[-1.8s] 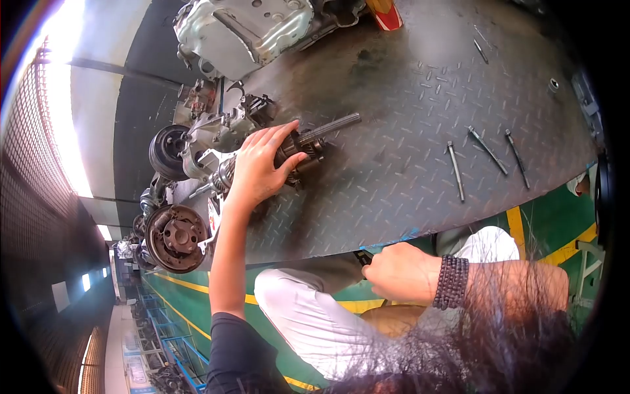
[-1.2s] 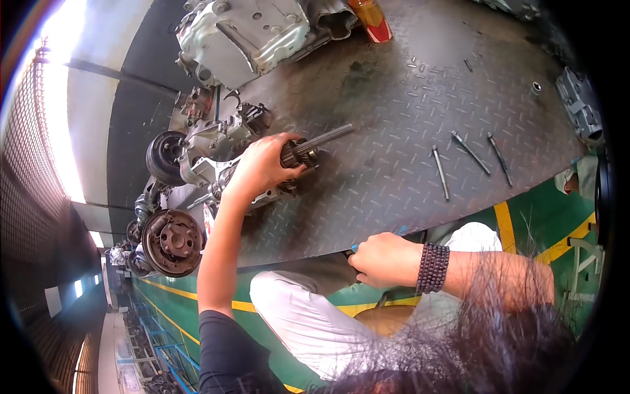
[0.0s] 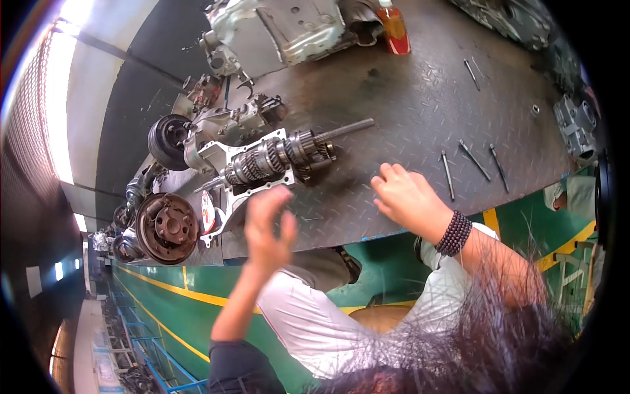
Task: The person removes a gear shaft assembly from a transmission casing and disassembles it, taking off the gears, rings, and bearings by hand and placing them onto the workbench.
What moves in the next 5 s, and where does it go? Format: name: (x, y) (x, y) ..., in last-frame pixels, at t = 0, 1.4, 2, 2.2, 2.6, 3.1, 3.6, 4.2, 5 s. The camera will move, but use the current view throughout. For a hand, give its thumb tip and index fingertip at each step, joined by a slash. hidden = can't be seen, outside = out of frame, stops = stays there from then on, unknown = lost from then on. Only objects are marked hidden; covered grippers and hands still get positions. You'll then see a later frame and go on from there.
long splined main gear shaft: (281, 156) (250, 167) (266, 161) (269, 159) (268, 148) (335, 207) (346, 205) (347, 198) (351, 202)
dark splined synchronizer hub: (313, 141) (291, 148) (314, 143) (313, 142) (324, 123) (415, 183) (413, 178) (413, 172) (402, 186)
dark steel sleeve ring: (303, 144) (280, 153) (303, 147) (302, 146) (308, 130) (398, 190) (396, 183) (396, 179) (382, 191)
small helical gear: (293, 148) (278, 154) (297, 150) (294, 149) (296, 136) (384, 192) (384, 189) (384, 183) (377, 191)
short input shaft with gear and bearing: (224, 178) (231, 175) (238, 174) (234, 176) (221, 170) (285, 221) (301, 223) (294, 218) (296, 214)
helical gear with synchronizer hub: (246, 167) (224, 176) (241, 170) (242, 169) (234, 161) (298, 219) (318, 214) (316, 210) hidden
large stacked gear cluster: (273, 158) (255, 164) (274, 158) (273, 157) (266, 147) (343, 205) (352, 203) (350, 197) (358, 200)
left hand: (294, 218)/(282, 191) (192, 213)/(182, 192) (207, 175)/(201, 169) (205, 175)/(199, 167) (190, 170)/(182, 164) (249, 219)/(238, 213) (271, 226)/(262, 212) (270, 239)/(255, 213) (362, 216)/(353, 184)
right hand: (381, 202)/(382, 187) (357, 149)/(350, 129) (345, 138)/(350, 136) (345, 136)/(352, 133) (359, 119)/(364, 116) (437, 182)/(435, 173) (431, 182)/(430, 173) (427, 183)/(421, 162) (397, 209)/(381, 174)

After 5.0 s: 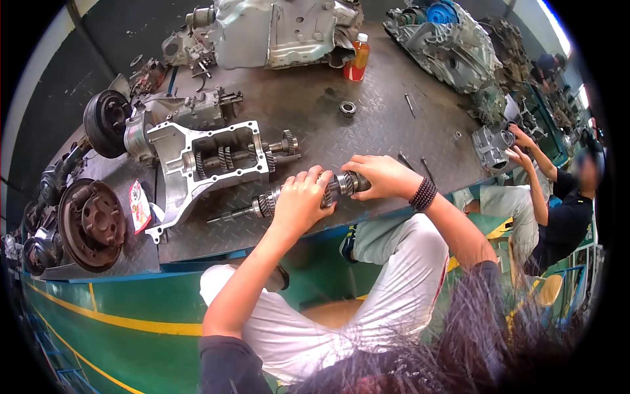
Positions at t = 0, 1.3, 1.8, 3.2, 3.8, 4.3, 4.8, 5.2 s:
dark splined synchronizer hub: (361, 181) (321, 116) (337, 125) stops
dark steel sleeve ring: (350, 182) hidden (378, 102) (382, 123) stops
silver ball bearing: hidden hidden hidden hidden (359, 177) (421, 150) (336, 148) (337, 148)
small helical gear: (342, 184) (346, 181) (345, 180) (347, 181) (368, 178) (423, 152) (397, 147) (376, 145)
left hand: (330, 205)/(327, 175) (331, 203)/(326, 175) (330, 202)/(325, 174) (331, 204)/(326, 173) (332, 205)/(317, 158) (331, 205)/(320, 156) stops
right hand: (360, 198)/(346, 169) (309, 125)/(316, 107) (363, 105)/(377, 93) (377, 131)/(372, 118) (362, 187)/(358, 171) (412, 154)/(416, 143) (332, 158)/(345, 138) (372, 155)/(374, 136)

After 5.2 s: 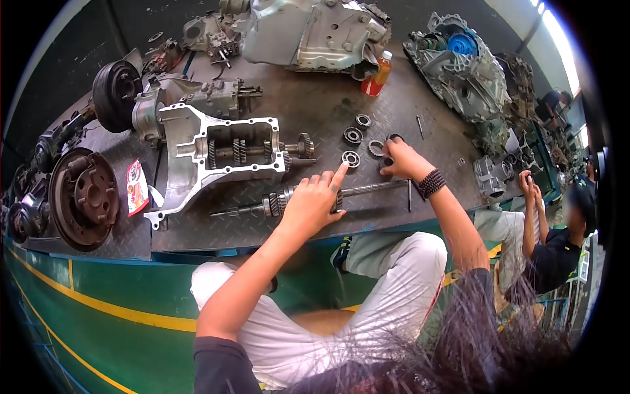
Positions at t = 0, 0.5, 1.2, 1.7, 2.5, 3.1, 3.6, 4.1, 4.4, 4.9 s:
short input shaft with gear and bearing: (267, 206) (276, 206) (278, 201) (288, 201) (287, 212) (263, 216) (241, 218) (279, 204) stops
helical gear with synchronizer hub: hidden hidden (310, 198) (302, 199) (310, 205) (316, 199) (318, 199) (323, 199) stops
large stacked gear cluster: (337, 201) (337, 200) (332, 196) (331, 196) (340, 201) (346, 196) stops
left hand: (340, 213)/(342, 162) (339, 215)/(344, 165) (313, 215)/(309, 167) (294, 220)/(291, 175) (284, 223)/(282, 184) (273, 230)/(263, 200) (235, 234)/(241, 210) (308, 227)/(315, 171) (317, 219)/(318, 182) (327, 220)/(325, 183)
right hand: (382, 170)/(386, 152) (370, 186)/(366, 166) (335, 214)/(325, 177) (336, 213)/(326, 177) (342, 218)/(335, 185) (347, 212)/(341, 180) stops

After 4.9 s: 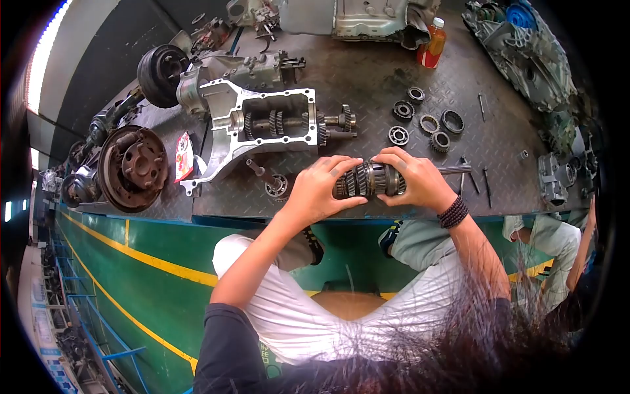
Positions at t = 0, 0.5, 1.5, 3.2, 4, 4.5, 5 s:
helical gear with synchronizer hub: (350, 182) (347, 181) (328, 185) (315, 182) stops
small needle roller bearing: hidden hidden (343, 180) (307, 151) (323, 153) (325, 149) (361, 91)
large stacked gear cluster: (388, 179) (388, 179) (381, 178) (382, 166) stops
left hand: (359, 200)/(359, 159) (352, 197)/(351, 161) (339, 191)/(336, 172) (302, 157)/(313, 140) (327, 162)/(317, 160) (318, 152)/(326, 145) (365, 97)/(361, 73)
right hand: (386, 195)/(379, 160) (385, 195)/(379, 160) (386, 195)/(379, 161) (382, 183)/(386, 149) unknown

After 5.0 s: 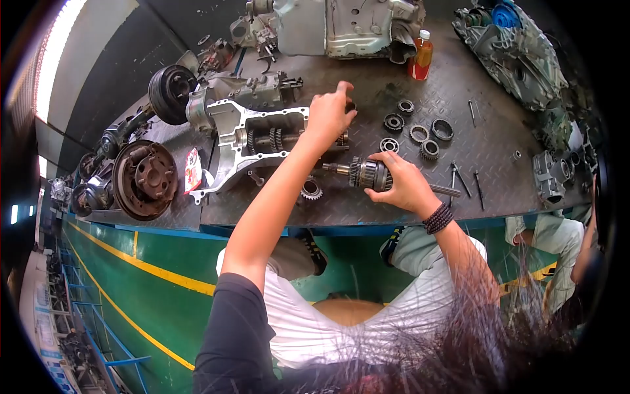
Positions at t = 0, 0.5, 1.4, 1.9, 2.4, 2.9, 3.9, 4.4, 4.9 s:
long splined main gear shaft: (380, 176) (383, 177) (378, 179) (383, 181) (381, 181) (369, 149) (413, 129) (413, 106) (410, 108)
small needle roller bearing: (350, 107) (353, 124) stops
large stacked gear cluster: (371, 174) (375, 176) (372, 180) (376, 181) (373, 182) (376, 154) (412, 137) (407, 127) (404, 137)
left hand: (355, 112)/(350, 91) (354, 175)/(362, 149) (333, 192)/(342, 155) (359, 200)/(364, 155) (362, 201)/(369, 150) (353, 169)/(370, 124) (425, 123)/(419, 96) (461, 51)/(427, 38) (443, 91)/(430, 88)
right hand: (372, 190)/(375, 159) (373, 191)/(375, 159) (377, 196)/(372, 163) (380, 200)/(374, 161) (380, 199)/(374, 163) (360, 174)/(375, 124) (391, 146)/(406, 106) (391, 143)/(407, 105) (388, 149)/(403, 112)

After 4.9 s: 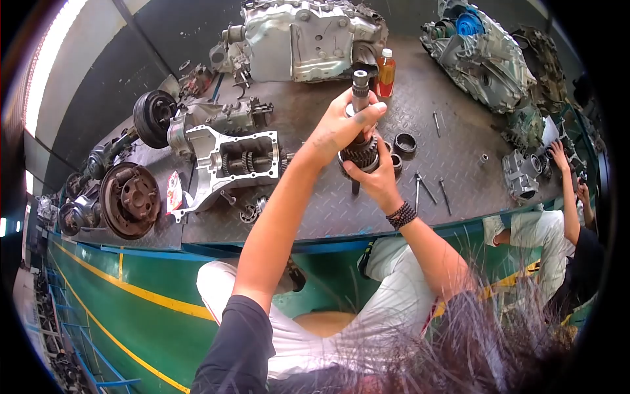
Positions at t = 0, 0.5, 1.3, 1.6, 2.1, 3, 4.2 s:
long splined main gear shaft: (360, 126) (351, 133) (345, 143) (345, 144) (320, 100) (307, 272) (305, 268)
large stacked gear cluster: (359, 153) (356, 167) (354, 176) (355, 177) (354, 174) (354, 178) (353, 173)
left hand: (386, 107)/(377, 105) (370, 96)/(367, 106) (360, 100)/(358, 114) (360, 99)/(356, 113) (321, 29)/(323, 47) (328, 280)/(320, 279) (326, 274)/(317, 276)
right hand: (343, 165)/(358, 129) (340, 180)/(353, 148) (341, 189)/(354, 157) (343, 191)/(356, 158) (342, 184)/(352, 154) (347, 185)/(350, 155) (345, 168)/(344, 147)

